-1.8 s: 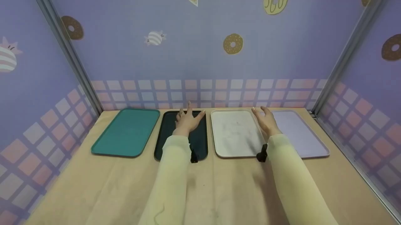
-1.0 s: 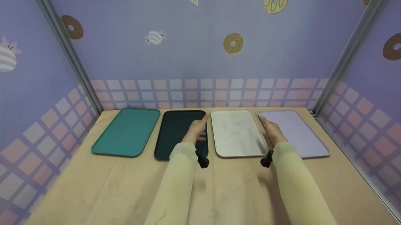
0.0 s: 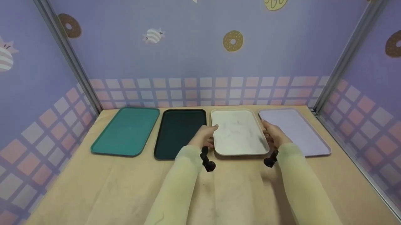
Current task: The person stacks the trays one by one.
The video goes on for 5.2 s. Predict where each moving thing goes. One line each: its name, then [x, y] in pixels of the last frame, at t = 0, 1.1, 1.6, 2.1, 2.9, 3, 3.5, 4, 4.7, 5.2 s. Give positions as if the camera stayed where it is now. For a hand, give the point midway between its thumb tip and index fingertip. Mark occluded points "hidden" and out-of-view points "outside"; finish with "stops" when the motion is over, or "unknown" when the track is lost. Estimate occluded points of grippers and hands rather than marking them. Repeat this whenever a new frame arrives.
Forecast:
white tray: [238, 131] [241, 140] [243, 150] [242, 154] stops
lavender tray: [294, 131] [294, 131] [294, 131] [294, 131] [294, 131] [294, 131] [294, 131] [294, 131] [294, 134] [296, 143]
left hand: [212, 125] [211, 143] [213, 154] [213, 160] [212, 164] [213, 163] stops
right hand: [258, 122] [264, 140] [267, 150] [267, 156] [267, 158] [268, 158] [268, 156] [285, 152] [288, 159] [291, 172]

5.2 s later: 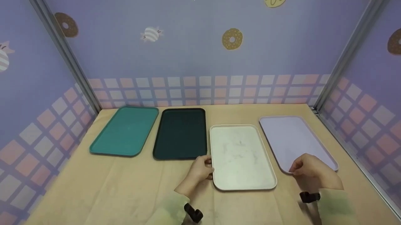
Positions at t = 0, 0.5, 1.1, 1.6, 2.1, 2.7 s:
left hand: [211, 160] [212, 160] [215, 161] [230, 149] [258, 146] [268, 143]
right hand: [291, 171] [294, 177] [293, 172] [306, 144] [324, 141] unknown

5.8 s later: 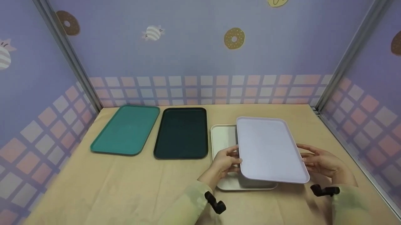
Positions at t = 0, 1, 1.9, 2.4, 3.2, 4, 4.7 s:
lavender tray: [269, 148] [249, 152] [243, 155] stops
left hand: [238, 150] [217, 154] [213, 159] [213, 159] [213, 158] [212, 158] [192, 154]

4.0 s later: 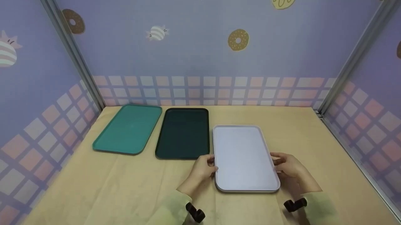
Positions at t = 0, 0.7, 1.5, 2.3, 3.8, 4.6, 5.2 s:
dark green tray: [184, 133] [184, 133] [183, 136] [178, 149] stops
left hand: [214, 159] [193, 154] [186, 158] [178, 177] [151, 144] [148, 144] [149, 147]
right hand: [270, 159] [270, 159] [269, 159] [269, 159] [210, 141] [203, 142] [206, 146]

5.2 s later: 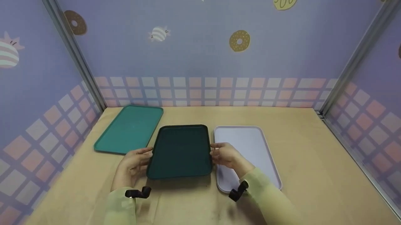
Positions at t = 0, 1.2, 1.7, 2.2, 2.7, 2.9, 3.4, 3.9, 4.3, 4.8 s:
dark green tray: [181, 151] [183, 150] [188, 148] [197, 147] [208, 146] [212, 146] [225, 147] [238, 146] [245, 148] [247, 153]
left hand: [150, 148] [151, 146] [157, 144] [165, 142] [176, 142] [180, 142] [192, 143] [205, 142] [212, 144] [215, 150]
right hand: [208, 147] [210, 147] [215, 146] [224, 145] [236, 145] [240, 146] [252, 147] [264, 146] [271, 148] [273, 152]

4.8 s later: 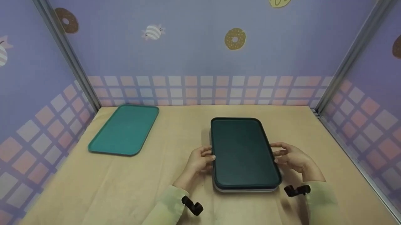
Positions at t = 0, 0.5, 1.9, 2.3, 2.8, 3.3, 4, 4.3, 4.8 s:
left hand: [211, 149] [211, 152] [211, 154] [211, 154] [192, 150] [148, 145] [123, 151] [124, 152] [134, 153]

